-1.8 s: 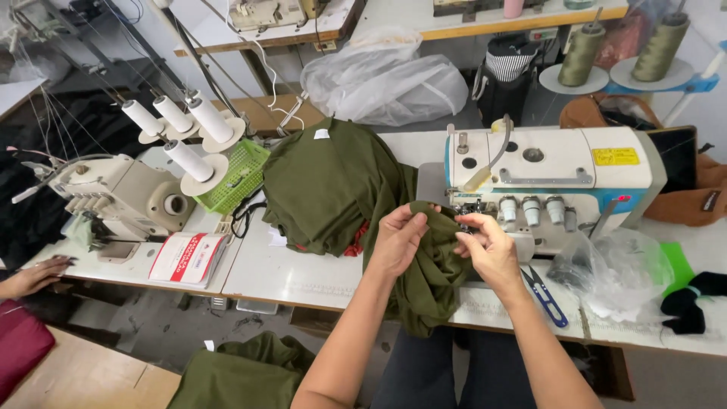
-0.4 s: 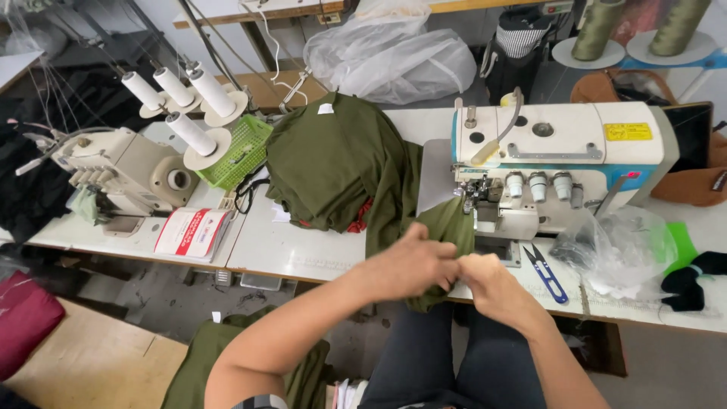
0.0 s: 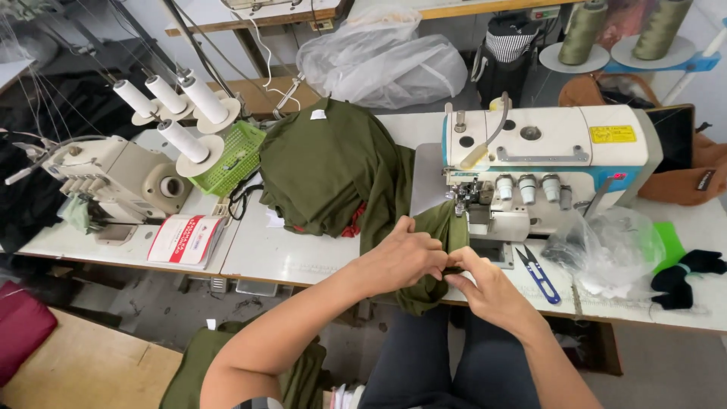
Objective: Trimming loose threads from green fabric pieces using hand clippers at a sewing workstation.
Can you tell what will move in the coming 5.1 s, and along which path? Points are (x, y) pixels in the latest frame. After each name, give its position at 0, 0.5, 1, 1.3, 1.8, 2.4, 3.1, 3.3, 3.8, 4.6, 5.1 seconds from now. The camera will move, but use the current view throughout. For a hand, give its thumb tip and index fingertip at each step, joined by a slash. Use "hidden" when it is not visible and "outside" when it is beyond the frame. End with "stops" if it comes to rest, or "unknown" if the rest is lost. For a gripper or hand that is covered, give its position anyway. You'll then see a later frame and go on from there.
olive green shirt: (415, 233) (408, 248) (401, 248) (399, 223) (387, 242) (406, 241) (394, 250) (393, 248) (391, 247) (388, 253) (388, 222)
left hand: (442, 278)/(429, 270) (436, 254)/(427, 248) (432, 202)/(428, 209) (452, 179)/(443, 188) (448, 210)/(446, 211) (432, 219)/(421, 212) (439, 244)/(438, 216) (418, 235)/(431, 218) (460, 218)/(438, 214) (449, 248)/(429, 232) (444, 240)/(440, 234)
right hand: (447, 277)/(445, 265) (440, 257)/(438, 258) (431, 279)/(447, 252) (397, 239)/(398, 240) (461, 215)/(455, 204) (447, 275)/(439, 272) (447, 254)/(443, 252) (446, 248)/(442, 245) (448, 237)/(444, 235) (447, 251)/(441, 252) (451, 244)/(447, 241)

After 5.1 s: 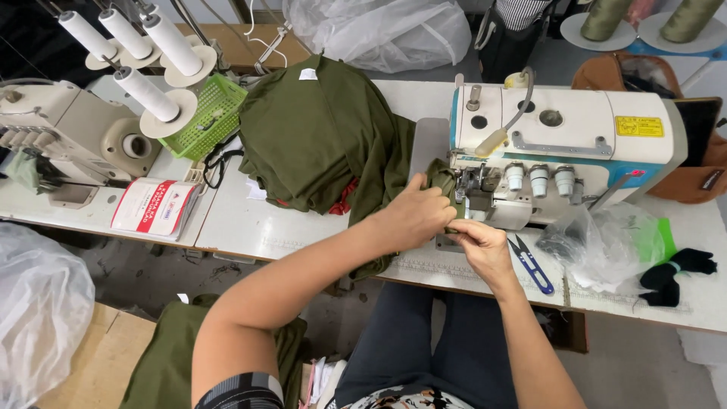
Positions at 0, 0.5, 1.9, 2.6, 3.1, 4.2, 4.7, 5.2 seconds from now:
blue thread clippers: (532, 266) (532, 266) (526, 262) (461, 205) (524, 253) (520, 276) stops
left hand: (440, 227)/(436, 222) (453, 228)/(452, 230) (431, 192)/(441, 186) (397, 174)/(397, 179) (354, 185)/(356, 182) (320, 217)/(315, 208) (338, 216)/(332, 210) (363, 204)/(359, 213)
right hand: (447, 233)/(444, 230) (465, 235)/(460, 224) (539, 277)/(534, 266) (469, 222)/(471, 211) (509, 255)/(519, 244) (369, 269)/(388, 241) (368, 270)/(365, 261) (394, 245)/(374, 256)

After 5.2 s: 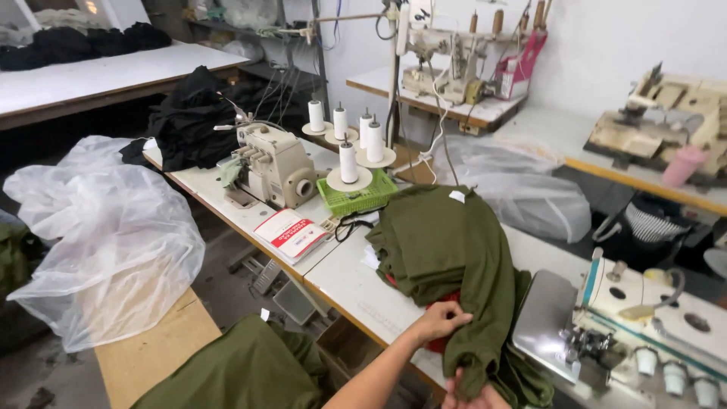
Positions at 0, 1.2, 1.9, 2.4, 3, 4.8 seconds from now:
olive green shirt: (491, 318) (471, 310) (497, 301) (489, 320) (480, 320) (471, 322)
left hand: (471, 315)/(463, 322) (478, 359)/(481, 354) (456, 277)/(467, 259) (463, 325)/(480, 315) (457, 327)/(462, 331) unknown
right hand: (479, 372)/(455, 371) (494, 366)/(486, 369) (566, 334)/(563, 327) (531, 366)/(529, 349) (501, 365)/(495, 353) unknown

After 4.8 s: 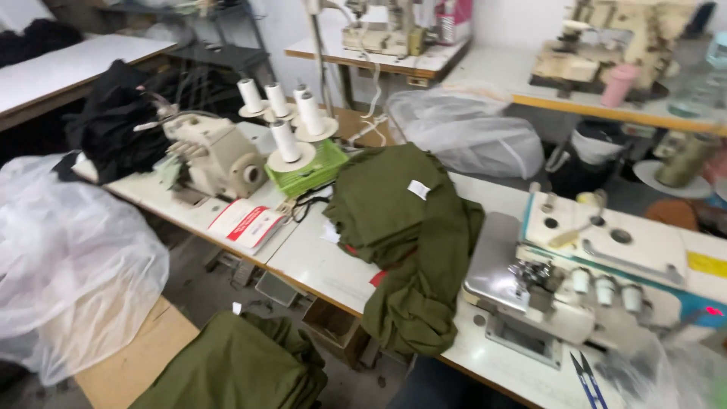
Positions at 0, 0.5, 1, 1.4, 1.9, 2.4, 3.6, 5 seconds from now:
olive green shirt: (429, 278) (429, 278) (429, 278) (429, 278) (429, 278) (434, 269) (429, 282) (448, 276)
small green fabric cuff: hidden hidden (475, 372) (483, 330) (481, 333) (474, 341) (433, 341) (525, 291)

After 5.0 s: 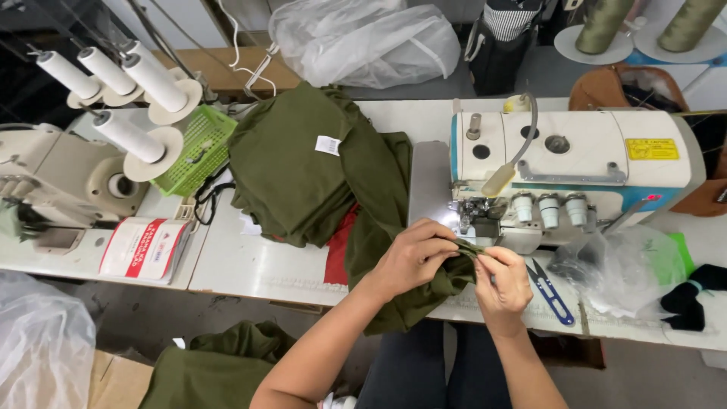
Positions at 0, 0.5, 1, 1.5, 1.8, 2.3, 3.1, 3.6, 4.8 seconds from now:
olive green shirt: (386, 244) (384, 237) (382, 235) (379, 239) (379, 239) (381, 239) (392, 240) (395, 237) (388, 223)
small green fabric cuff: (466, 250) (469, 241) (467, 239) (465, 252) (461, 265) (433, 270) (462, 244) (460, 231) (459, 236)
left hand: (455, 247)/(457, 251) (456, 241)/(463, 245) (458, 242)/(462, 241) (454, 253)/(454, 255) (449, 267)/(449, 271) (415, 281)/(414, 282) (458, 226)/(453, 214) (460, 198)/(451, 187) (437, 227)/(454, 228)
right hand: (475, 250)/(476, 255) (480, 244)/(479, 249) (478, 241)/(479, 243) (472, 253)/(475, 257) (468, 265)/(472, 273) (445, 276)/(454, 268) (470, 255)/(477, 257) (469, 233)/(477, 238) (473, 244)/(475, 241)

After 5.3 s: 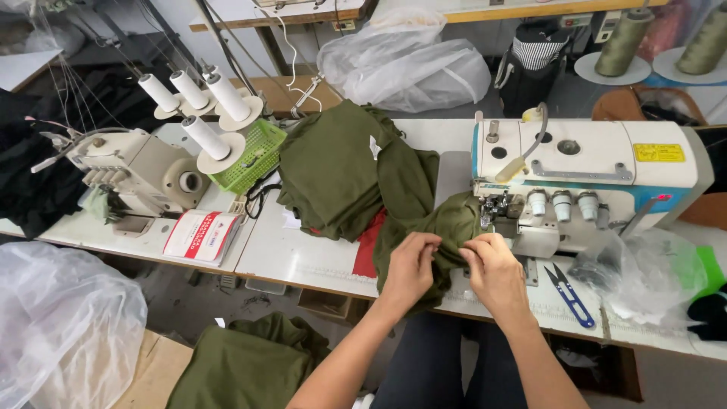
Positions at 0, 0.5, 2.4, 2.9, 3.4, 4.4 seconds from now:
olive green shirt: (415, 227) (421, 232) (404, 225) (411, 255) stops
small green fabric cuff: (463, 227) (473, 241) (479, 240) (474, 245) (479, 252) (461, 225)
left hand: (428, 247)/(441, 239) (449, 248)/(459, 249) (454, 262)/(445, 265) (445, 286)/(445, 277) (466, 289)/(449, 291) (450, 213)/(443, 211)
right hand: (460, 248)/(466, 247) (480, 281)/(473, 280) (493, 259)/(489, 256) (474, 265)/(474, 266) (476, 286)/(474, 274) (443, 290)/(452, 266)

